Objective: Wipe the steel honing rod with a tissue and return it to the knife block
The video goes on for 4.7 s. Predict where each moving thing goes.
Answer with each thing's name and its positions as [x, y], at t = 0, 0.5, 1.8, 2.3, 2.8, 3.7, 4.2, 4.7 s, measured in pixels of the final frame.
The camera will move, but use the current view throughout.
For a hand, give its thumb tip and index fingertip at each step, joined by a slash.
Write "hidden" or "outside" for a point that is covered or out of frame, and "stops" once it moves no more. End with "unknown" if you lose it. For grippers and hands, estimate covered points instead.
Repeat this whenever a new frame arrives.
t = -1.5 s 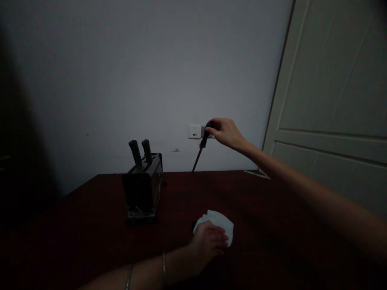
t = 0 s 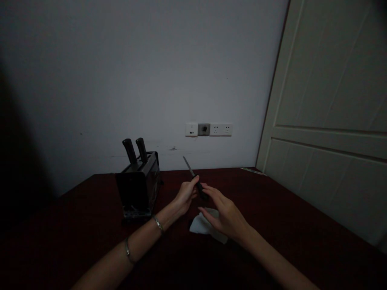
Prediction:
steel honing rod with black handle: [193, 175] [193, 176] hidden [210, 183] [210, 182] [211, 190] stops
white tissue: [206, 225] [206, 225] [206, 225] [216, 228] [213, 208] [208, 175] [208, 177] [209, 179]
left hand: [200, 176]/[205, 185] [201, 180]/[204, 188] [207, 206]/[214, 208] [210, 233]/[215, 212] unknown
right hand: [204, 208]/[201, 189] [205, 182]/[197, 196] unknown

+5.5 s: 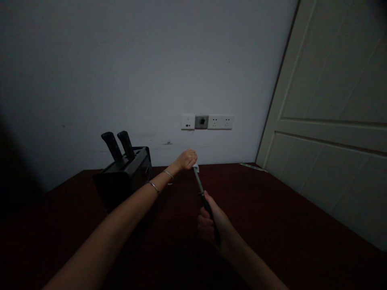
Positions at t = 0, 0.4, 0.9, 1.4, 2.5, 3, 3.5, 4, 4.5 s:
white tissue: [195, 166] [196, 166] [205, 183] [202, 178] [179, 164] [179, 182] [178, 183] [179, 184] [176, 181]
left hand: [197, 159]/[193, 164] [198, 159]/[193, 165] [209, 180]/[202, 185] [204, 172]/[198, 176] [175, 158]/[179, 161] [175, 175]/[179, 177] [175, 174]/[179, 178] [176, 176]/[179, 179] [173, 173]/[178, 176]
right hand: [205, 194]/[209, 216] [205, 192]/[210, 214] [208, 191]/[210, 212] [205, 191]/[209, 215] [200, 192]/[197, 218] [193, 199]/[203, 206] [198, 193]/[197, 203] [205, 190]/[206, 210] [203, 191]/[204, 214]

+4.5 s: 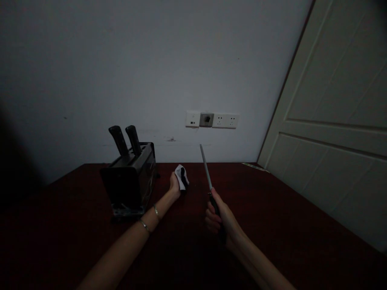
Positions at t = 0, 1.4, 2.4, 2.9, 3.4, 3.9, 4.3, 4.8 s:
steel honing rod with black handle: [210, 186] [218, 192] [208, 190] [210, 186] [216, 184] [219, 191] [213, 184] [212, 181]
white tissue: [181, 177] [214, 177] [200, 164] [199, 151] [205, 148] [219, 175] [211, 176] [196, 172]
left hand: [178, 169]/[183, 173] [214, 186]/[227, 183] [199, 170]/[202, 168] [200, 154]/[202, 154] [206, 153]/[212, 154] [218, 187]/[228, 184] [206, 185]/[219, 186] [193, 171]/[195, 165]
right hand: [212, 189]/[213, 211] [218, 183]/[220, 204] [211, 191]/[212, 214] [212, 189]/[214, 214] [217, 186]/[218, 212] [222, 186]/[220, 209] [219, 191]/[217, 215] [215, 195]/[211, 214]

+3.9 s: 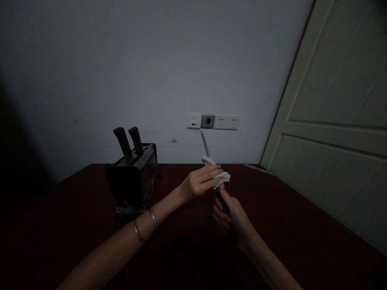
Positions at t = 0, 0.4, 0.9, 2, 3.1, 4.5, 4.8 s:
steel honing rod with black handle: [217, 190] [212, 183] [211, 181] [199, 171] [201, 168] [203, 163] [200, 164]
white tissue: [218, 174] [210, 175] [196, 172] [194, 186] [198, 176] stops
left hand: [217, 186]/[226, 183] [205, 184]/[217, 184] [193, 171]/[195, 165] [198, 180]/[201, 182] [200, 185]/[204, 179] [201, 186]/[209, 181] [199, 183]/[208, 180]
right hand: [220, 184]/[219, 207] [217, 189]/[215, 213] [214, 194]/[211, 213] [200, 186]/[201, 198] [200, 186]/[198, 189] [198, 185]/[203, 191] [197, 186]/[201, 191]

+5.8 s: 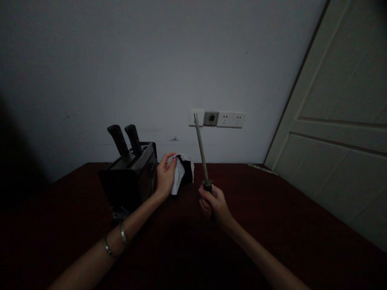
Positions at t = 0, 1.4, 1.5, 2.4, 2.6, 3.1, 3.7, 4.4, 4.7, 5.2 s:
white tissue: [180, 172] [196, 189] [195, 190] [185, 179] [185, 178] [189, 179] [191, 183] [188, 188] [188, 184] [202, 181]
left hand: [177, 159]/[176, 155] [204, 189]/[210, 182] [204, 185]/[209, 180] [188, 165]/[190, 170] [186, 163]/[188, 169] [192, 168]/[194, 173] [198, 176]/[204, 176] [195, 174]/[199, 178] [193, 172]/[198, 173] [198, 188]/[208, 179]
right hand: [199, 188]/[203, 193] [203, 187]/[206, 194] [202, 188]/[205, 194] [200, 185]/[202, 188] [202, 183]/[202, 187] [211, 178]/[198, 184] [207, 181]/[206, 185] [207, 184]/[204, 190] [208, 183]/[205, 190] [209, 182]/[204, 186]

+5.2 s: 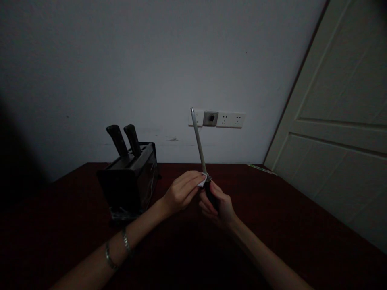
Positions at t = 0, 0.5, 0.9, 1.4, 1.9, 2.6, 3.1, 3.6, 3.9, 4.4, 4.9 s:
white tissue: [201, 181] [203, 185] [194, 195] [183, 179] [188, 175] [202, 185] [197, 188] [183, 170] [180, 169] [198, 181] [191, 180]
left hand: [198, 188]/[207, 180] [200, 190]/[211, 184] [197, 186]/[207, 185] [184, 161]/[186, 165] [192, 171]/[189, 168] [197, 190]/[211, 179] [201, 189]/[208, 184] [180, 171]/[191, 166] [179, 169]/[187, 164] [194, 185]/[207, 180] [187, 183]/[199, 180]
right hand: [209, 182]/[204, 186] [210, 184]/[205, 191] [212, 185]/[205, 196] [213, 181]/[207, 191] [213, 178]/[206, 189] [213, 183]/[211, 199] [214, 185]/[211, 206] [210, 185]/[207, 188] [206, 183]/[202, 184] [202, 187]/[201, 187] [207, 185]/[202, 189]

